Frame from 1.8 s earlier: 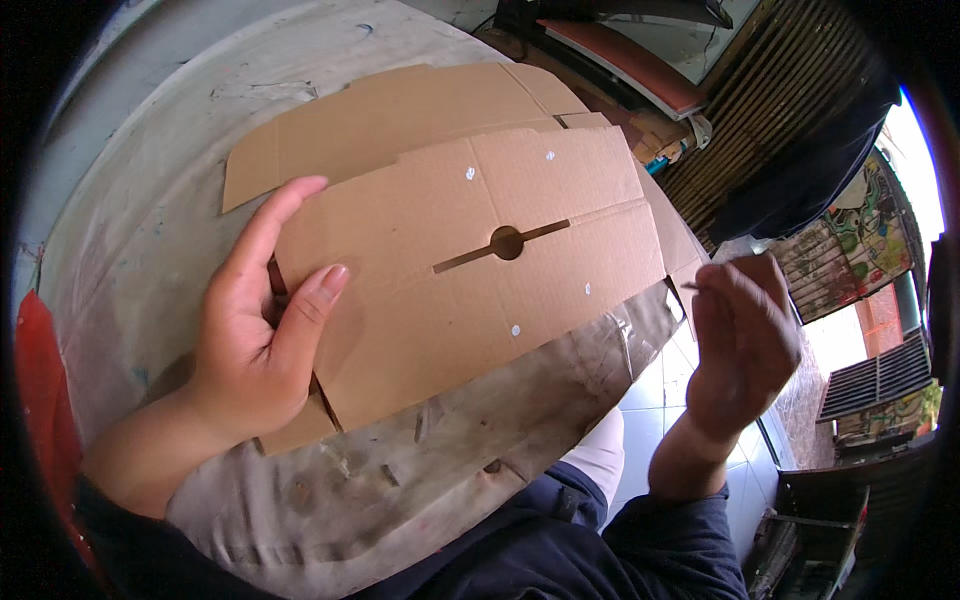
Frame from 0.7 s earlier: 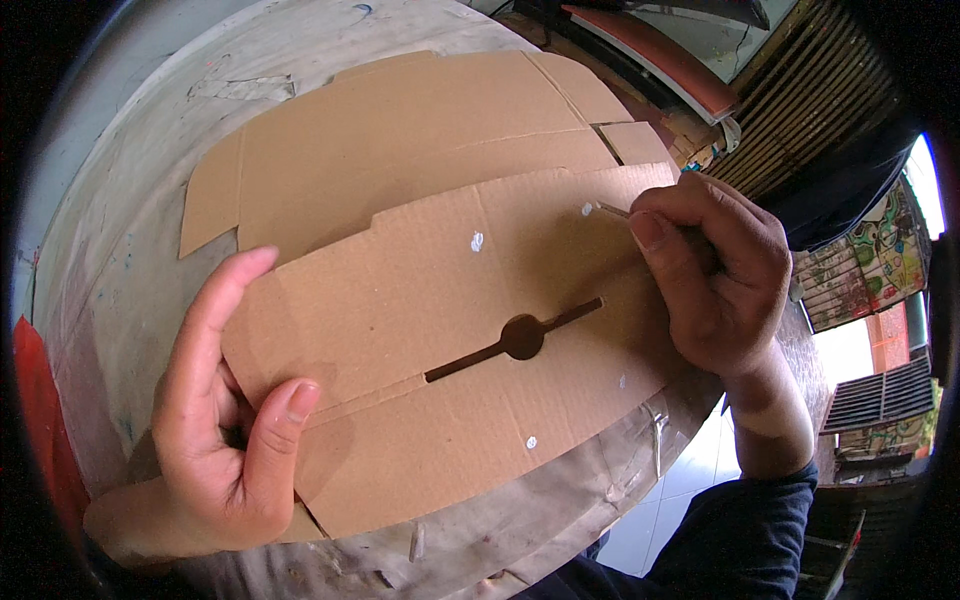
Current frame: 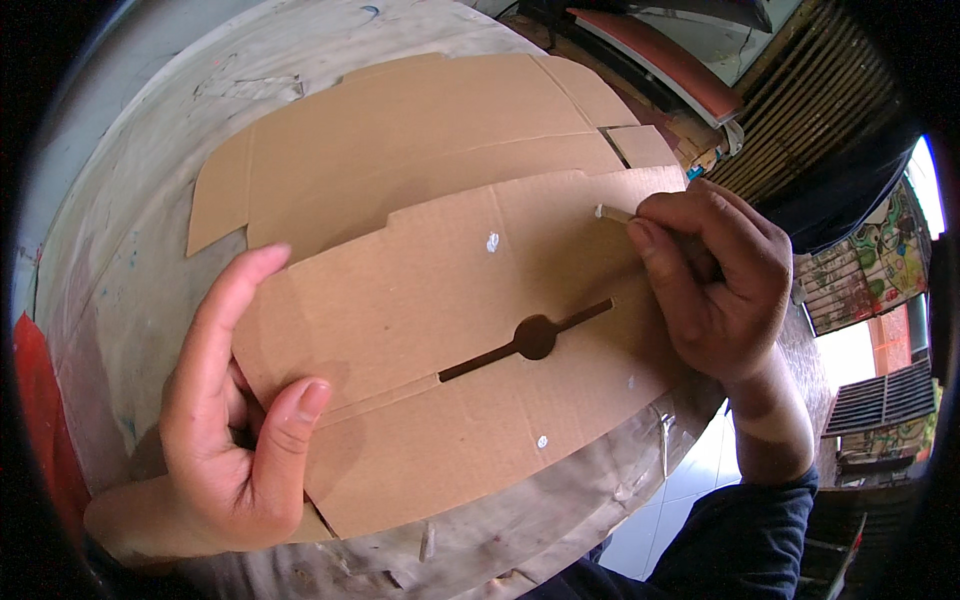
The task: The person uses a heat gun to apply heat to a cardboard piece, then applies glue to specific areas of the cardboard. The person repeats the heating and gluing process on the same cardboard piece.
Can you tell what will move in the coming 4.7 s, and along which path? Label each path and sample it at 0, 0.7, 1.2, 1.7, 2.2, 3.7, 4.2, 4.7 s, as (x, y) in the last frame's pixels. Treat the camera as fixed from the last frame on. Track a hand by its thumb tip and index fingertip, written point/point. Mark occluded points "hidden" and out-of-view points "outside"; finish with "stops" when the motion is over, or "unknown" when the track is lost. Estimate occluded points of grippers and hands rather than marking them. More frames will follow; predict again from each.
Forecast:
brown die-cut cardboard box blank: (459, 292) (460, 291) hidden hidden hidden (462, 309) (454, 309) (457, 332)
small glue applicator stick: (618, 214) (616, 217) (656, 205) (664, 208) (675, 216) (627, 241) (616, 243) (672, 216)
left hand: (303, 394)/(281, 252) (303, 391)/(261, 245) unknown
right hand: (649, 221)/(652, 219) (647, 226)/(652, 223) (673, 216)/(679, 215) (686, 212)/(689, 219) (690, 223)/(693, 223) (657, 252)/(656, 234) (646, 254)/(645, 237) (706, 247)/(696, 222)

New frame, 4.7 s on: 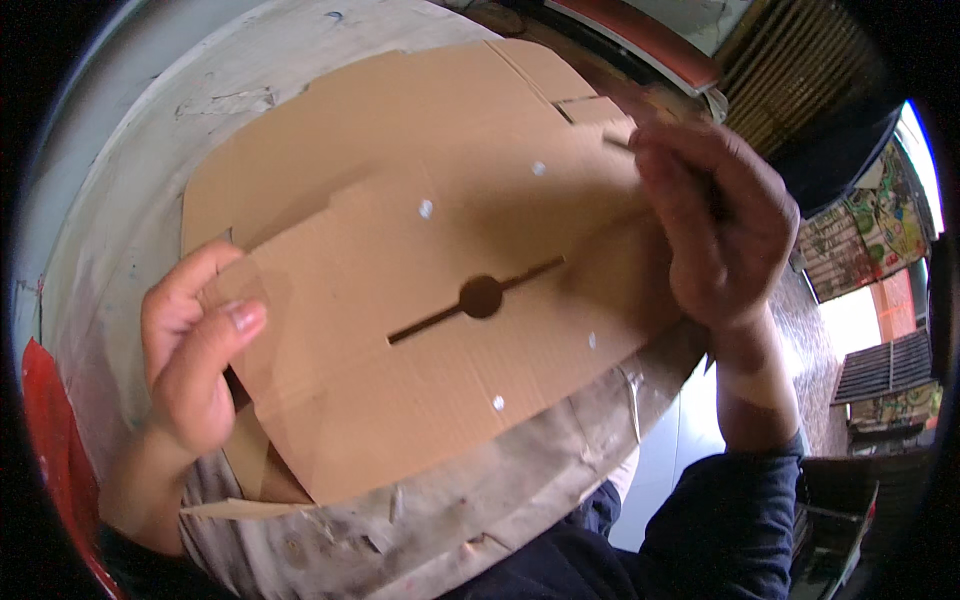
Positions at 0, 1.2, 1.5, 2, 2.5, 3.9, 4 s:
brown die-cut cardboard box blank: (427, 270) (446, 274) (444, 295) (430, 273) (326, 295) (416, 278) (419, 279)
small glue applicator stick: (619, 144) (601, 351) (605, 361) (618, 352) (658, 344) (556, 321) (556, 318)
left hand: (240, 315)/(253, 243) (201, 329)/(213, 264) (195, 348)/(191, 276) (238, 327)/(239, 251) (323, 320)/(322, 337) (323, 411)/(309, 376) (325, 414)/(313, 377)
right hand: (658, 170)/(644, 147) (626, 353)/(629, 331) (632, 367)/(628, 341) (637, 364)/(640, 334) (668, 345)/(675, 329) (598, 328)/(580, 291) (599, 325)/(581, 294)

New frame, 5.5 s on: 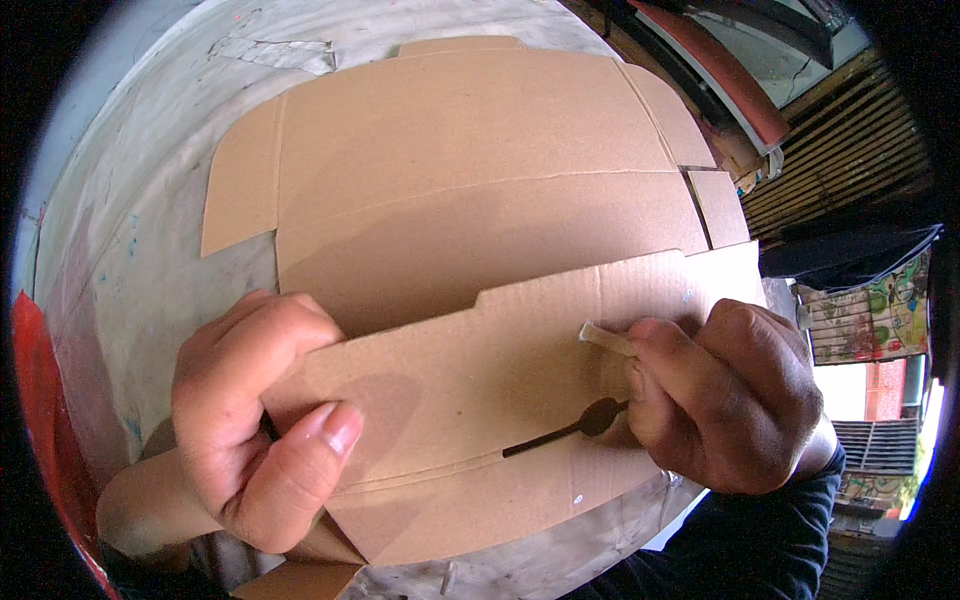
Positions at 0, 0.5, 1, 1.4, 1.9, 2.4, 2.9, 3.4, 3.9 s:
brown die-cut cardboard box blank: (480, 307) (482, 298) (485, 305) (489, 293) (514, 262) hidden hidden hidden hidden
small glue applicator stick: (609, 340) (617, 330) (619, 336) (648, 336) (893, 126) hidden hidden hidden hidden
left hand: (341, 413)/(329, 357) (338, 408)/(325, 358) (340, 414)/(330, 356) (341, 384)/(346, 327) (177, 261)/(209, 189) unknown
right hand: (654, 363)/(655, 334) (659, 351)/(656, 320) (657, 361)/(658, 329) (698, 347)/(701, 321) (889, 169)/(882, 135) unknown

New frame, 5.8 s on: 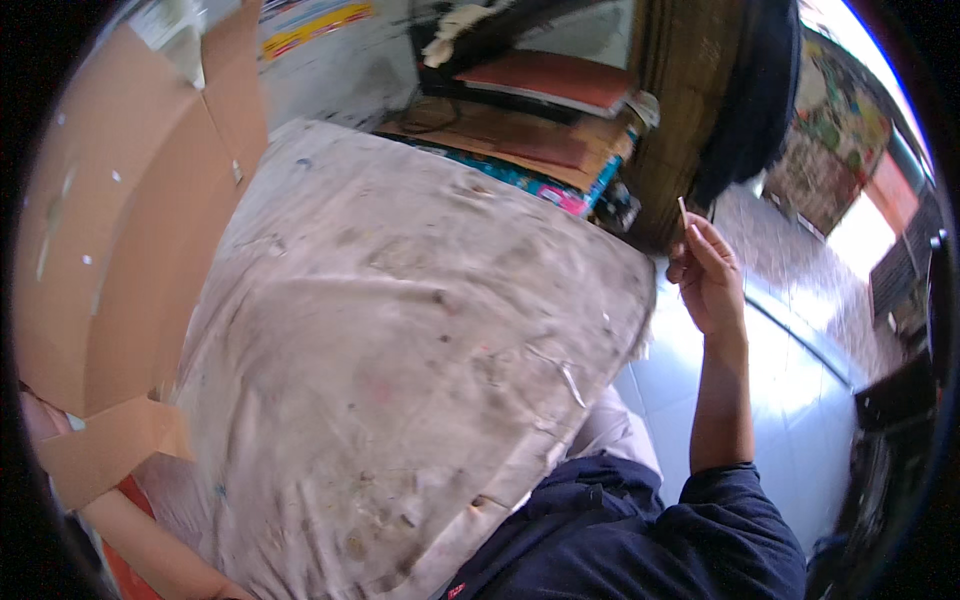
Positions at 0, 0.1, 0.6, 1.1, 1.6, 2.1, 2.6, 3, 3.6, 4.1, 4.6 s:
small glue applicator stick: (684, 213) (681, 247) (697, 300) (821, 430) hidden hidden hidden hidden hidden hidden hidden
right hand: (692, 225)/(676, 216) (688, 262)/(677, 254) (703, 301)/(696, 300) (824, 436)/(819, 434) unknown

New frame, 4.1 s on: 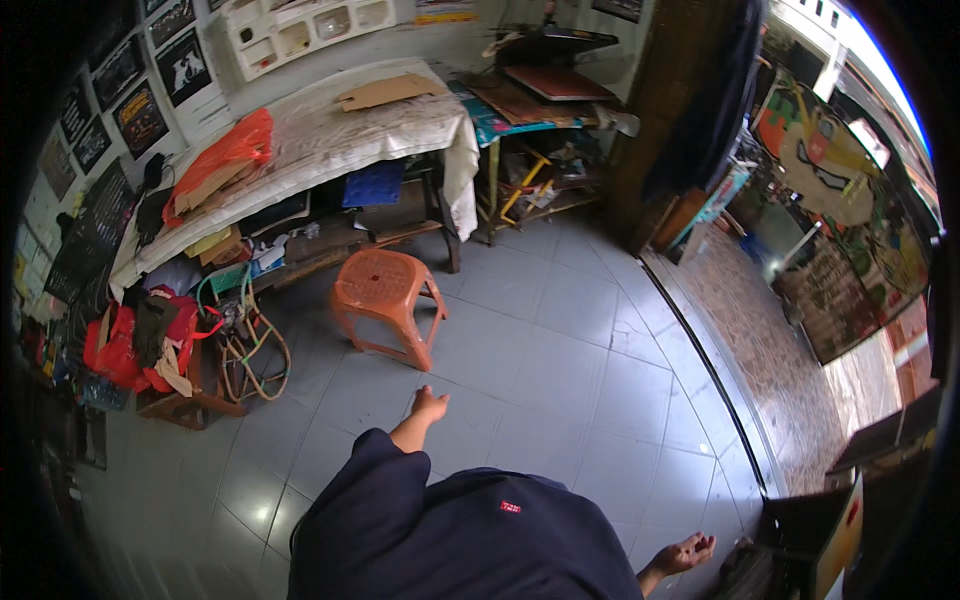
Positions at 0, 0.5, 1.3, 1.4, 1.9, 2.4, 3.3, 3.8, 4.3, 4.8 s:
brown die-cut cardboard box blank: (390, 91) (390, 91) (393, 87) (394, 77) (491, 29) (754, 276) outside outside hidden hidden
left hand: (447, 395)/(428, 387) (394, 244)/(380, 240) (370, 99)/(371, 95) (366, 80)/(367, 78) outside/(447, 1) (745, 154)/(751, 163) outside outside unknown
right hand: (703, 538)/(715, 537) (672, 288)/(678, 286) (557, 149)/(561, 146) (559, 149)/(563, 147) (634, 236)/(640, 238) (719, 335)/(754, 368) outside outside unknown

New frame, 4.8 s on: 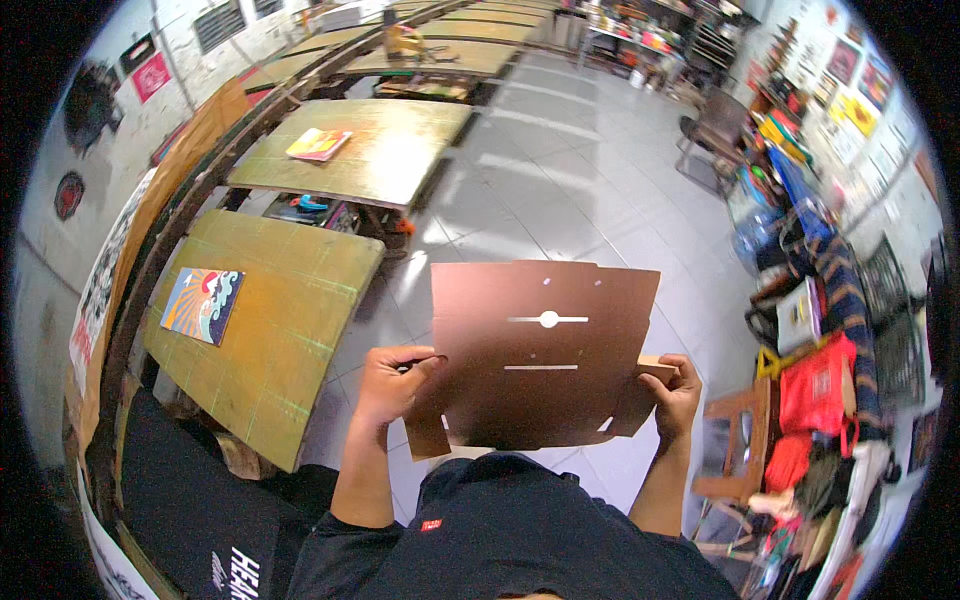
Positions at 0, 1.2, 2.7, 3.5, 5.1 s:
brown die-cut cardboard box blank: (540, 357) (458, 68) (393, 93) (400, 80) (414, 76)
yellow and black heat gun: (401, 37) (401, 37) (400, 38) (415, 5) (408, 23)
left hand: (435, 360)/(440, 354) (450, 84)/(449, 87) (405, 105)/(410, 107) (420, 96)/(421, 98) (437, 88)/(435, 88)
right hand: (640, 375)/(660, 356) (593, 100)/(598, 100) (408, 46)/(403, 52) (423, 18)/(420, 12) (420, 23)/(422, 12)

